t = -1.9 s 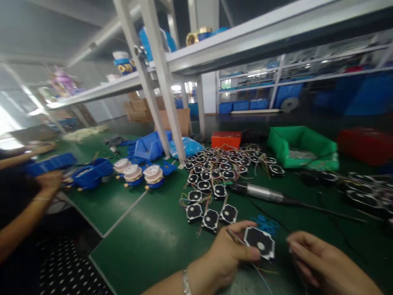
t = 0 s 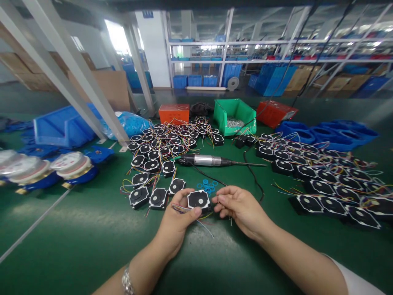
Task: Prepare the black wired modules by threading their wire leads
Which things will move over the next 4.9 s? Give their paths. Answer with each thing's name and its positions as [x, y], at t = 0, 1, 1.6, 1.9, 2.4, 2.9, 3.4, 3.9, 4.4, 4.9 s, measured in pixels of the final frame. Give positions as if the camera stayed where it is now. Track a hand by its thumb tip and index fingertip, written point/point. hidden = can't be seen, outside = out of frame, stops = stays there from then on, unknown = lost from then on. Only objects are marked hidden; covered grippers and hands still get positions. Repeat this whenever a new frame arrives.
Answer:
black wired module: [199, 201] [194, 195] [208, 217] [209, 224] [211, 228] [204, 219] [205, 222] [215, 239] [211, 246] [210, 251]
left hand: [202, 207]/[194, 192] [196, 199]/[188, 186] [205, 217]/[201, 203] [205, 219]/[204, 206] [207, 223]/[206, 209] [199, 211]/[200, 204] [204, 212]/[199, 208] [214, 230]/[200, 224] [211, 226]/[199, 224] [214, 232]/[200, 227]
right hand: [216, 196]/[218, 194] [219, 201]/[214, 189] [224, 188]/[224, 183] [222, 189]/[221, 190] [215, 202]/[215, 207] [217, 208]/[203, 202] [227, 212]/[230, 212] [212, 210]/[210, 211] [214, 217]/[212, 226] [212, 220]/[205, 228]

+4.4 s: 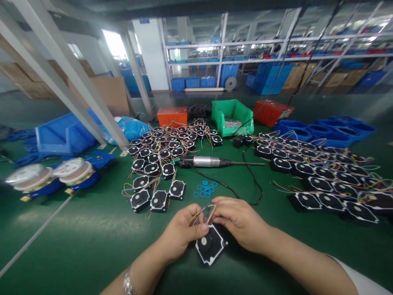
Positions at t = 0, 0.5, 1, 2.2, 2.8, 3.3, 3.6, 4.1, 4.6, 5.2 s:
black wired module: [210, 245] [209, 250] [212, 259] [185, 249] [187, 250] [175, 210] [190, 186] [200, 170] [200, 161] [200, 161]
black wired module: [307, 202] [307, 202] [307, 202] [307, 202] [307, 202] [307, 202] [307, 202] [311, 200] [307, 209] [338, 219]
black wired module: [140, 200] [140, 200] [140, 200] [140, 200] [140, 200] [140, 200] [140, 200] [140, 200] [140, 202] [156, 187]
black wired module: [177, 189] [177, 189] [177, 189] [177, 189] [177, 189] hidden hidden hidden [180, 189] [189, 165]
silver and black electric screwdriver: [206, 162] [206, 162] [206, 162] [206, 162] [209, 160] [224, 155] stops
left hand: [210, 226]/[199, 225] [213, 231]/[199, 227] [215, 239]/[201, 229] [186, 229]/[182, 216] [189, 231]/[184, 217] [174, 192]/[171, 189] [188, 170]/[190, 168] [200, 160]/[198, 158] [184, 198]/[181, 177] [200, 177]/[192, 157]
right hand: [213, 217]/[211, 226] [211, 220]/[204, 228] [216, 231]/[209, 243] [219, 184]/[212, 180] [213, 163]/[206, 155] [192, 194]/[190, 189] [214, 193]/[213, 195] [325, 211]/[295, 191] [332, 217]/[303, 200] [349, 229]/[353, 204]

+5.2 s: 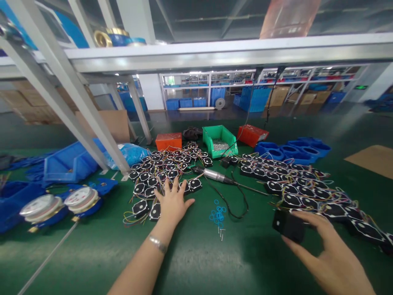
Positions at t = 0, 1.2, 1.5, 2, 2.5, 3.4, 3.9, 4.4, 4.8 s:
black wired module: [289, 225] [198, 216] [202, 219] [194, 215] [192, 213] [198, 216] [200, 217] [196, 217] [201, 221]
left hand: [192, 197]/[185, 180] [192, 209]/[198, 212] [197, 213]/[202, 215] [192, 209]/[196, 212] [195, 211]/[193, 210] [201, 225]/[199, 215] [203, 226]/[202, 217] [198, 217]/[193, 211] [203, 223]/[199, 211]
right hand: [286, 232]/[292, 213] [220, 208]/[220, 209] [207, 216]/[206, 220] [223, 224]/[218, 225] [217, 231]/[218, 236] [209, 215]/[210, 214] [214, 220]/[210, 223] [211, 213]/[208, 211] [212, 213]/[211, 214]

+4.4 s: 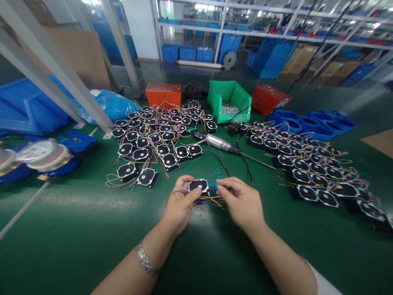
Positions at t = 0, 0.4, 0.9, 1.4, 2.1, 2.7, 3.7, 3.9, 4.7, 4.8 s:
black wired module: [198, 188] [204, 194] [203, 191] [209, 205] [204, 197] [204, 203] [208, 221] [205, 221] [182, 186] [176, 180]
left hand: [201, 189]/[195, 181] [208, 197]/[203, 182] [205, 194]/[201, 178] [210, 200]/[204, 192] [203, 192]/[197, 188] [206, 193]/[199, 191] [216, 210]/[204, 204] [215, 207]/[202, 204] [197, 191]/[193, 186] [207, 203]/[205, 198]
right hand: [219, 186]/[214, 183] [219, 186]/[217, 187] [224, 183]/[222, 182] [223, 186]/[221, 188] [224, 188]/[215, 183] [225, 199]/[225, 198] [212, 201]/[211, 203] [214, 201]/[207, 205] [320, 197]/[298, 182] [322, 199]/[299, 184]

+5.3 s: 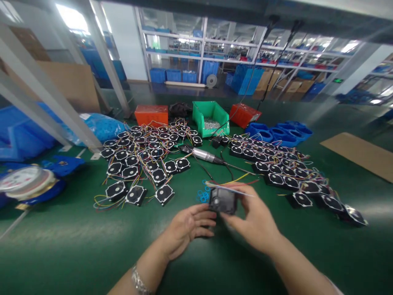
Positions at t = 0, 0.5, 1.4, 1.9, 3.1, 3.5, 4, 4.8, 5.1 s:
black wired module: [223, 200] [183, 199] [184, 196] [190, 200] hidden hidden hidden [187, 196] [187, 198]
handful of silver screws: hidden hidden hidden hidden hidden hidden hidden [208, 162] [203, 181]
left hand: [195, 216]/[211, 208] [181, 193]/[185, 195] [180, 193]/[187, 194] [191, 199]/[195, 195] unknown
right hand: [225, 209]/[227, 190] [204, 198]/[203, 197] [205, 200]/[204, 204] [196, 200]/[195, 205] [202, 123]/[206, 122] [201, 125]/[205, 120] unknown

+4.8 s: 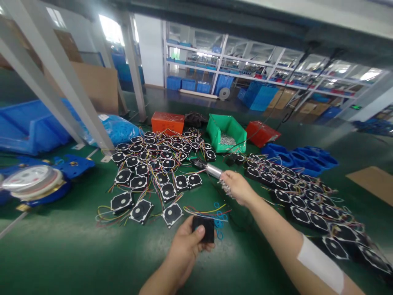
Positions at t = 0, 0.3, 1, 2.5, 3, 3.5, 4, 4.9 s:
black wired module: [203, 229] [203, 229] [201, 229] [199, 229] [203, 234] [206, 237] [202, 231] [206, 234]
handful of silver screws: [226, 187] [218, 207] stops
left hand: [206, 224]/[205, 221] [203, 222]/[206, 221] [211, 236]/[200, 216] [203, 232]/[198, 219] [206, 235]/[200, 217] [211, 241]/[204, 219] [204, 231]/[198, 214] [205, 230]/[199, 220]
right hand: [221, 174]/[222, 180] [213, 199]/[216, 205] [231, 209]/[228, 203] [214, 234]/[206, 222] [223, 225]/[218, 221] [223, 227]/[217, 231] [224, 220]/[217, 212] [229, 208]/[229, 212]

